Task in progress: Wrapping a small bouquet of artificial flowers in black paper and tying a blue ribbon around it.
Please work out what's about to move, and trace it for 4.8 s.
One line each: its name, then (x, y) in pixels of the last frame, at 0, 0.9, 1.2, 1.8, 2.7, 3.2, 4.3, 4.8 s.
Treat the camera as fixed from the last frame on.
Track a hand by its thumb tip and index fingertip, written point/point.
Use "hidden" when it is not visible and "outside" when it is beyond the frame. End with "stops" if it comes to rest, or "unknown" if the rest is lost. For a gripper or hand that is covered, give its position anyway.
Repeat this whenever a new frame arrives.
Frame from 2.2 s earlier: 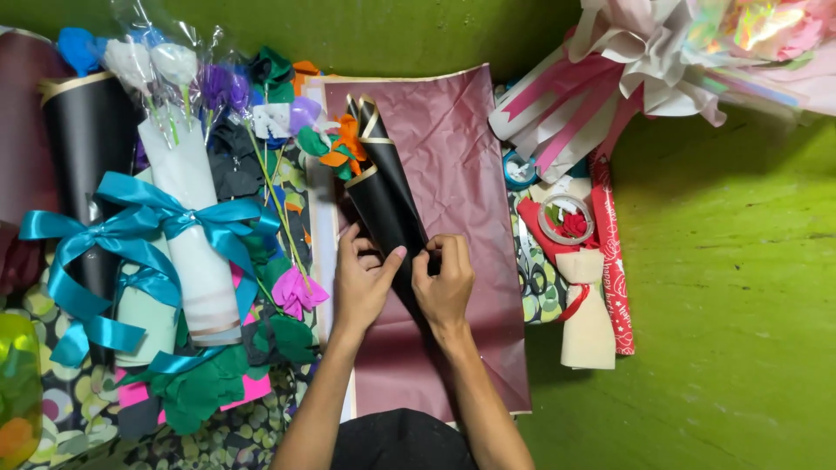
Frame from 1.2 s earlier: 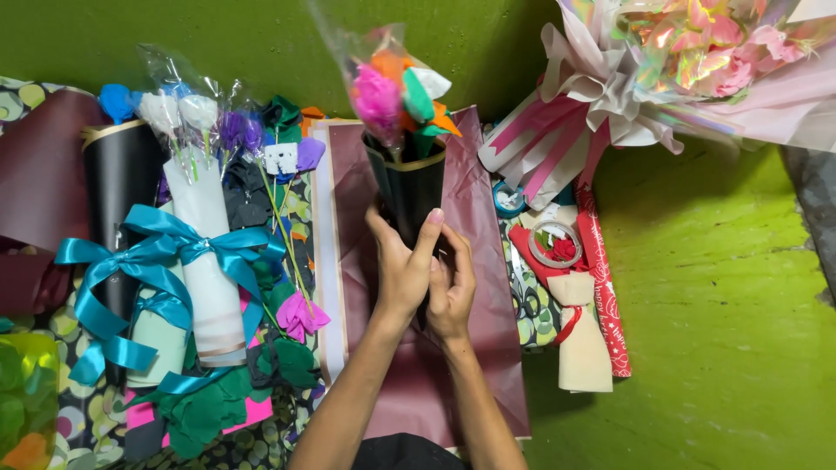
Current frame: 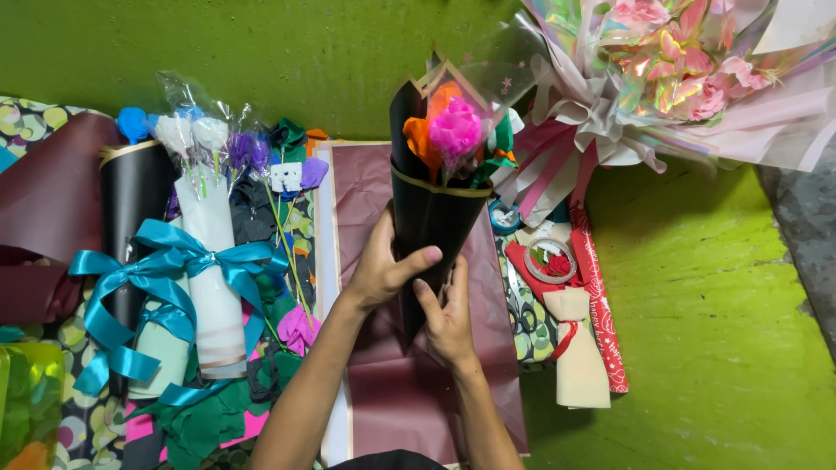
flower bouquet in black paper cone: (436, 211) (427, 221) (436, 225) (451, 212) (425, 225) (433, 232) (453, 245) (433, 232)
left hand: (441, 248)/(426, 201) (432, 243)/(432, 225) (448, 245)/(441, 226) (455, 232)/(436, 186) (448, 253)/(409, 201) (449, 261)/(423, 204) (475, 279)/(409, 195) (455, 264)/(418, 204)
right hand: (422, 280)/(440, 241) (389, 302)/(426, 251) (408, 295)/(431, 242) (397, 299)/(408, 262) (454, 264)/(459, 232) (466, 266)/(488, 229) (452, 261)/(462, 240) (455, 264)/(466, 266)

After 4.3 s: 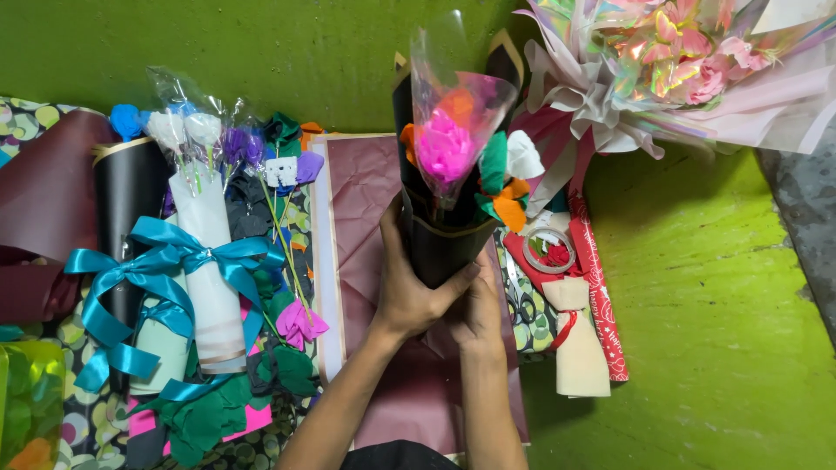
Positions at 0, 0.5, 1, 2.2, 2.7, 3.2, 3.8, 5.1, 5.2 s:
flower bouquet in black paper cone: (448, 235) (428, 223) (434, 216) (433, 221) (434, 225) (435, 236) (467, 262) (445, 240) (441, 234)
left hand: (470, 269)/(402, 186) (450, 254)/(412, 195) (446, 254)/(408, 199) (453, 254)/(407, 193) (453, 263)/(414, 198) (452, 276)/(421, 197) (486, 317)/(451, 236) (472, 271)/(405, 199) (473, 265)/(399, 194)
right hand: (448, 252)/(458, 230) (451, 254)/(462, 257) (469, 257)/(469, 257) (463, 259)/(449, 259) (460, 266)/(462, 253) (457, 266)/(460, 260) (464, 280)/(484, 240) (472, 261)/(465, 250) (474, 262)/(454, 258)

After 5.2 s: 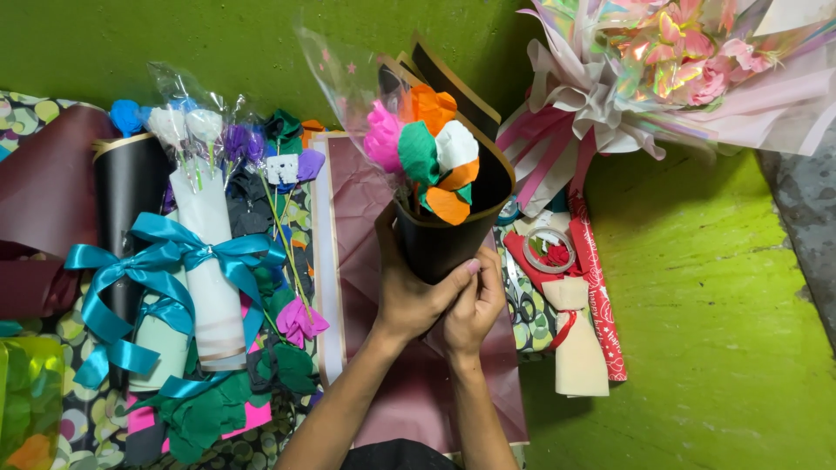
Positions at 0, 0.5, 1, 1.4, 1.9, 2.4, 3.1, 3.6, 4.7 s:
flower bouquet in black paper cone: (444, 232) (425, 201) (425, 196) (412, 223) (423, 230) (413, 228) (364, 184) (377, 174) (414, 203)
left hand: (476, 263)/(403, 192) (457, 238)/(392, 194) (468, 243)/(385, 185) (431, 274)/(418, 212) (451, 287)/(449, 241) (417, 269)/(441, 247) (367, 217)/(386, 185) (378, 210)/(399, 185) (412, 250)/(442, 211)
right hand: (476, 260)/(457, 257) (448, 273)/(451, 259) (399, 296)/(420, 254) (374, 310)/(396, 272) (380, 318)/(397, 255) (378, 325)/(387, 300) (412, 309)/(396, 293) (413, 296)/(400, 294) (381, 314)/(397, 324)

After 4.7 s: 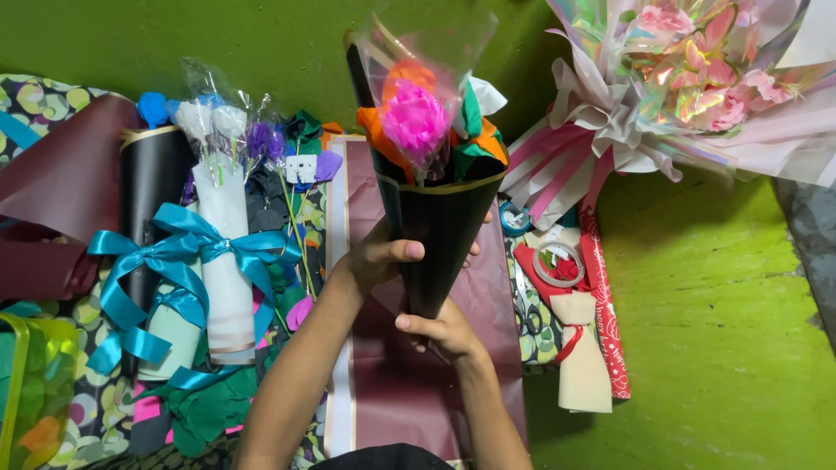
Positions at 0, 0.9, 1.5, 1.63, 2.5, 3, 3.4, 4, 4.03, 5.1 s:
flower bouquet in black paper cone: (435, 211) (435, 230) (437, 233) (436, 235) (438, 247) (431, 247) (438, 244) (432, 251) (433, 248) (421, 217)
left hand: (434, 257)/(465, 222) (407, 182)/(382, 154) (408, 168)/(397, 156) (408, 170)/(400, 161) (405, 131)/(400, 121) (370, 100)/(381, 110) (373, 136)/(358, 106) (369, 125)/(379, 127) (359, 139)/(381, 135) (444, 246)/(426, 209)
right hand: (393, 319)/(408, 330) (397, 301)/(414, 289) (394, 299)/(408, 293) (393, 300)/(409, 293) (406, 280)/(436, 263) (395, 302)/(410, 281) (398, 302)/(411, 281) (390, 319)/(404, 290) (389, 318)/(404, 298) (386, 307)/(407, 274)

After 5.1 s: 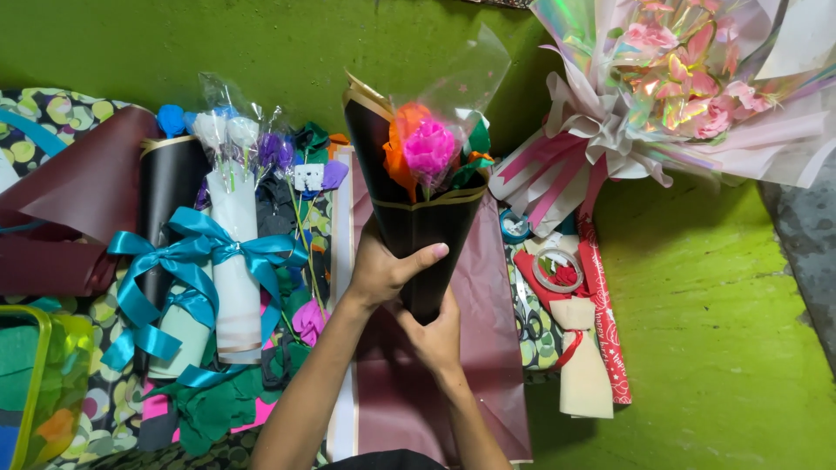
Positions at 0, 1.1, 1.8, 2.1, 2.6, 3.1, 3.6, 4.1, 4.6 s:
flower bouquet in black paper cone: (425, 219) (439, 226) (432, 238) (424, 222) (409, 201) (389, 169) (395, 177) (431, 196) (415, 204)
left hand: (447, 245)/(430, 211) (464, 260)/(420, 213) (472, 293)/(462, 219) (433, 261)/(441, 218) (439, 276)/(441, 257) (426, 231)/(431, 218) (431, 248)/(440, 234) (448, 283)/(452, 270) (445, 281)/(429, 269)
right hand: (391, 307)/(411, 276) (399, 308)/(420, 276) (389, 310)/(411, 299) (385, 317)/(402, 326) (385, 314)/(396, 315) (392, 316)/(398, 328) (391, 329)/(397, 331) (383, 309)/(395, 298) (386, 324)/(396, 296)

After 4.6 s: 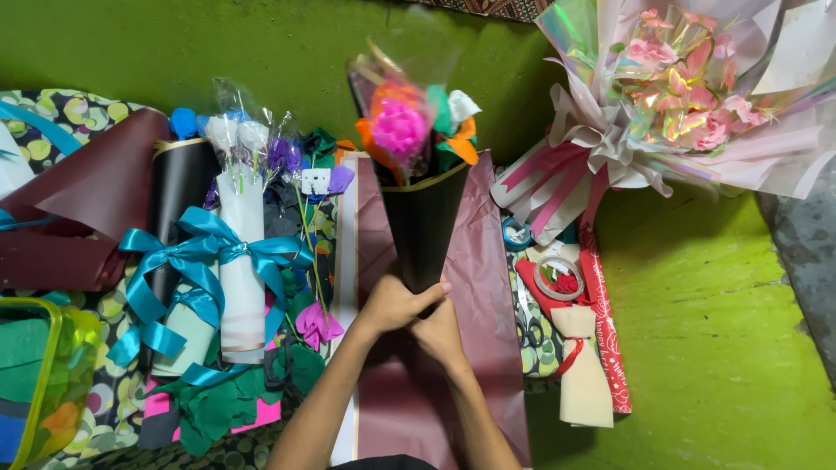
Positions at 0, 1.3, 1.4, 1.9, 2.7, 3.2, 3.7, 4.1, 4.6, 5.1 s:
flower bouquet in black paper cone: (421, 209) (411, 218) (422, 221) (403, 207) (450, 211) (468, 207) (465, 201) (442, 189) (437, 187) (424, 185)
roll of white tape: hidden (562, 277) (556, 278) (472, 301) (532, 294) (522, 296) (518, 306) (512, 302) (516, 310) (515, 316)
left hand: (449, 284)/(433, 273) (427, 284)/(408, 302) (430, 295)/(416, 299) (446, 281)/(442, 269) (462, 295)/(453, 295) (490, 302)/(482, 294) (478, 302)/(468, 307) (465, 301)/(452, 310) (453, 305)/(439, 312) (450, 290)/(435, 299)
right hand: (389, 326)/(400, 299) (547, 289)/(553, 287) (545, 290)/(553, 284) (487, 332)/(483, 326) (527, 310)/(537, 297) (480, 313)/(504, 306) (475, 308)/(491, 300) (464, 330)/(486, 295) (475, 303)/(472, 291) (460, 298)/(466, 299)

